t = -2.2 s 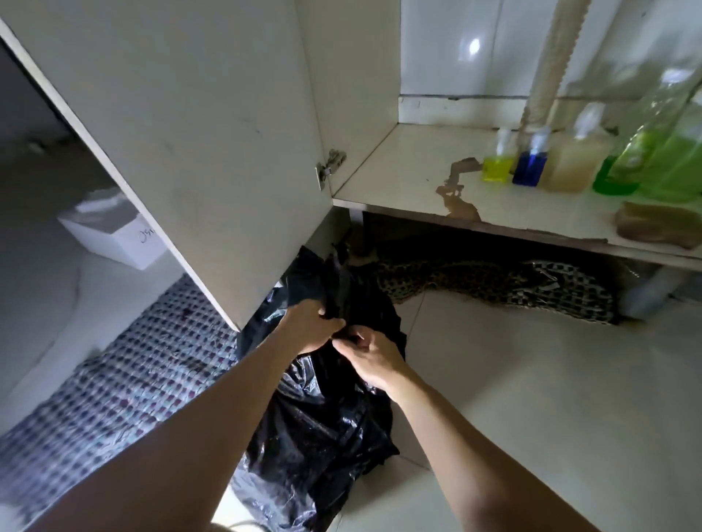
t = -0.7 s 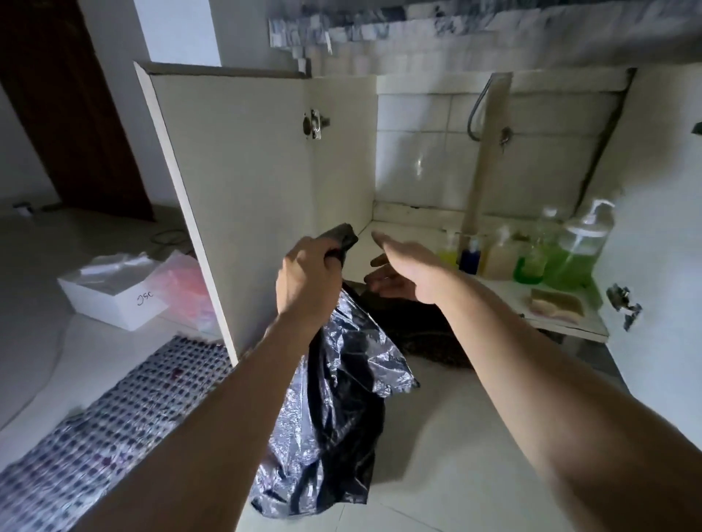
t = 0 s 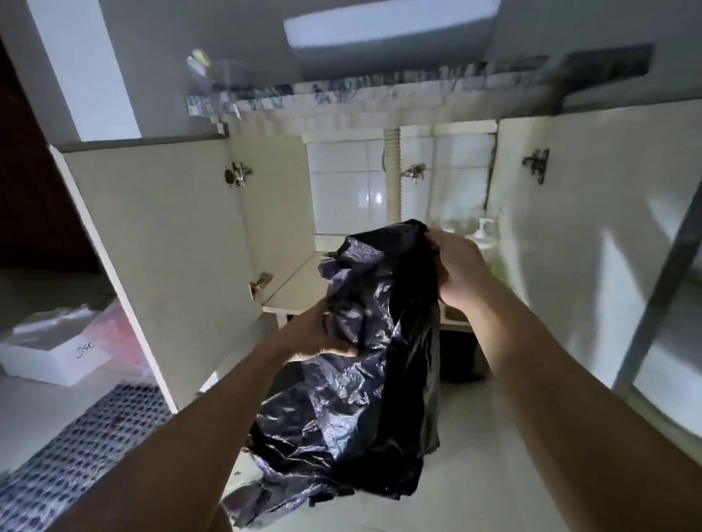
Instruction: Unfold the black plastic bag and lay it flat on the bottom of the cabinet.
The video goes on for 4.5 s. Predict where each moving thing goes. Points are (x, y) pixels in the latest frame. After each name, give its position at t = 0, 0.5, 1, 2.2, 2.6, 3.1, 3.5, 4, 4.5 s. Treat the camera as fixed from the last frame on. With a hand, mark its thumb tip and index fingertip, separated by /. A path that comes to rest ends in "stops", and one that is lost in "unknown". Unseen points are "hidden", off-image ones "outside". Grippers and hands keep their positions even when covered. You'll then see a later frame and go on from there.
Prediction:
black plastic bag: (378, 351) (406, 365) (440, 383) (410, 358) (388, 380) (363, 384) (368, 397) (408, 404) (438, 377)
left hand: (355, 354)/(344, 295) (353, 393)/(348, 342) (393, 419)/(407, 377) (393, 347)/(394, 316) (376, 318)/(375, 318) (381, 332)/(391, 325) (378, 362)/(382, 342) (378, 324)/(379, 321) (386, 377)/(385, 375)
right hand: (413, 240)/(407, 241) (423, 245)/(407, 236) (467, 289)/(468, 288) (444, 237)/(428, 231) (504, 296)/(495, 292) (418, 345)/(422, 343) (434, 332)/(443, 337) (470, 330)/(486, 330) (484, 368)/(494, 371)

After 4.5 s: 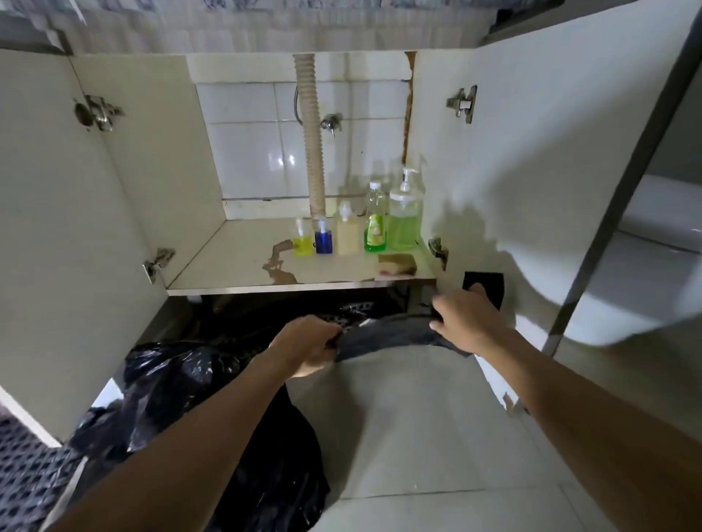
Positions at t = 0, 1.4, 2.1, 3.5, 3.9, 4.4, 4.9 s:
black plastic bag: (395, 335) (416, 479) stops
black plastic bag: hidden (218, 483) (181, 490) (298, 345) (313, 346) (294, 396) (312, 394)
left hand: (336, 345)/(334, 342) (263, 375)/(259, 360) (172, 425)/(150, 432) (261, 312)/(261, 323) (318, 267)/(311, 260) (313, 321)/(313, 310) (270, 309)/(286, 305)
right hand: (434, 317)/(444, 318) (292, 409)/(304, 412) (185, 436)/(206, 423) (327, 241)/(324, 248) (389, 281)/(390, 279) (366, 342)/(375, 312) (389, 330)/(420, 310)

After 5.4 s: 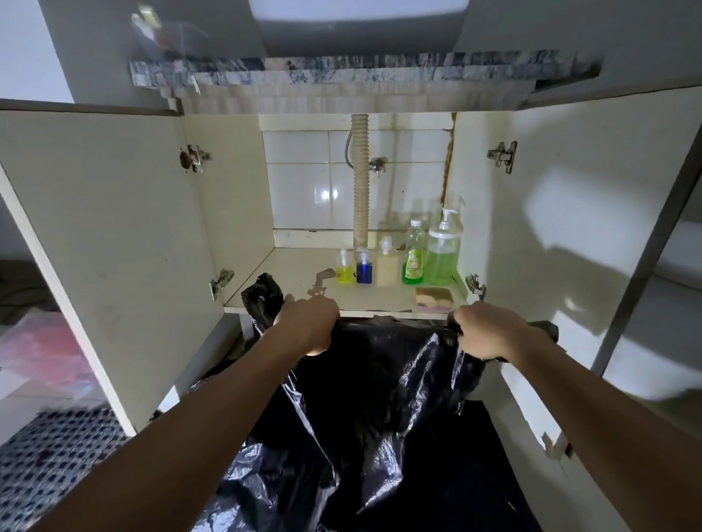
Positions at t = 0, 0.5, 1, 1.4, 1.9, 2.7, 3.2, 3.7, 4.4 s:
black plastic bag: (367, 406) (410, 357) (439, 367) (438, 470) (435, 479) (411, 447) stops
black plastic bag: hidden hidden hidden (239, 482) (239, 482) (239, 482) (230, 490) (228, 391) (357, 316)
left hand: (320, 327)/(330, 319) (350, 268)/(357, 266) (362, 387)/(376, 388) outside/(391, 515) outside (224, 460)/(203, 431) (212, 455)/(209, 445) (231, 317)/(242, 306) (326, 301)/(321, 330)
right hand: (468, 330)/(459, 331) (486, 285)/(484, 280) (501, 393)/(492, 393) (529, 525)/(519, 526) outside (270, 468)/(289, 449) (263, 433)/(266, 429) (262, 354)/(285, 324) (388, 278)/(386, 274)

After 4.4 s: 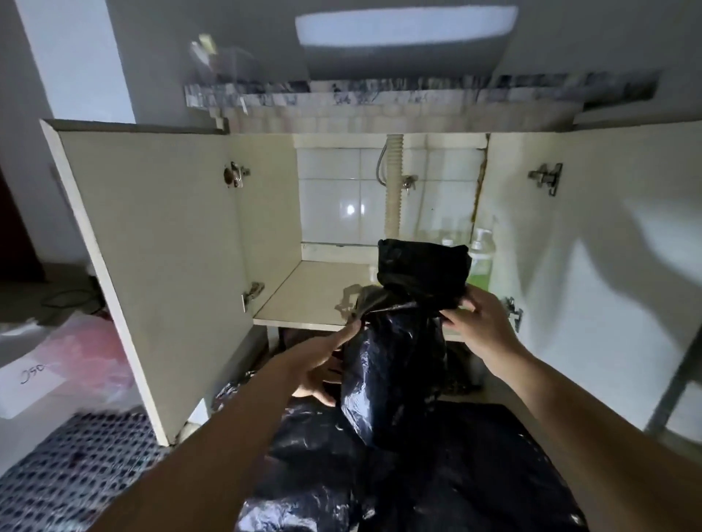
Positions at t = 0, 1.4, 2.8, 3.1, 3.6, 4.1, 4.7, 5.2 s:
black plastic bag: (400, 340) (418, 376) (482, 414) (485, 416) (481, 417) (467, 364) (482, 427) (482, 497)
left hand: (368, 322)/(356, 350) (373, 318)/(363, 280) (428, 374)/(421, 361) (414, 375)/(410, 361) (410, 379)/(410, 366) (411, 300)/(412, 301) (423, 491)/(438, 468) outside
right hand: (431, 302)/(429, 297) (491, 316)/(512, 324) (494, 338)/(510, 337) (499, 368)/(510, 351) (505, 371)/(509, 356) (508, 299)/(508, 300) (543, 495)/(535, 487) outside

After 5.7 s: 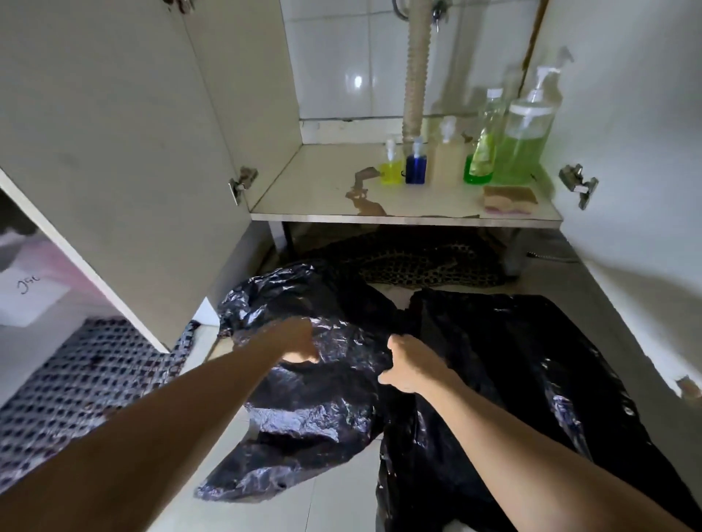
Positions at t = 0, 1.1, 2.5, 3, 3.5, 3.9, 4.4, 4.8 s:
black plastic bag: (318, 384) (283, 319) (509, 326) (497, 338) (549, 212) (508, 339) (510, 417) (496, 392)
left hand: (317, 358)/(310, 337) (264, 242)/(264, 223) (431, 245)/(415, 228) (423, 305)/(429, 242) (433, 160)/(444, 155) (408, 409)/(426, 380) outside/(428, 476) (372, 319)/(359, 305)
right hand: (383, 374)/(391, 347) (350, 296)/(361, 274) (628, 175)/(639, 104) (589, 244)/(595, 239) (629, 162)/(641, 140) (632, 410)/(620, 412) outside/(619, 500) (417, 348)/(421, 334)

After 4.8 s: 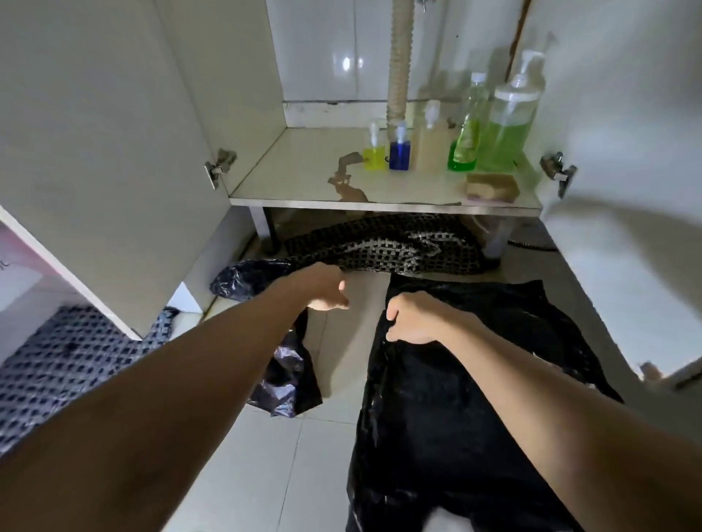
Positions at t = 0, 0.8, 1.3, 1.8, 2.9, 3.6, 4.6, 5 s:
black plastic bag: (280, 362) (257, 297) (280, 262) hidden hidden hidden (571, 210) outside
left hand: (349, 305)/(338, 292) (267, 339)/(260, 338) (300, 176)/(293, 184) (416, 134)/(348, 57) (387, 233)/(386, 233) (369, 167)/(366, 174) (374, 126)/(382, 119) (390, 317)/(415, 307)
right hand: (393, 334)/(398, 321) (304, 342)/(325, 348) (370, 179)/(400, 187) (563, 117)/(538, 113) (637, 127)/(627, 118) (452, 243)/(468, 165) (658, 126)/(636, 107) (631, 325)/(591, 329)

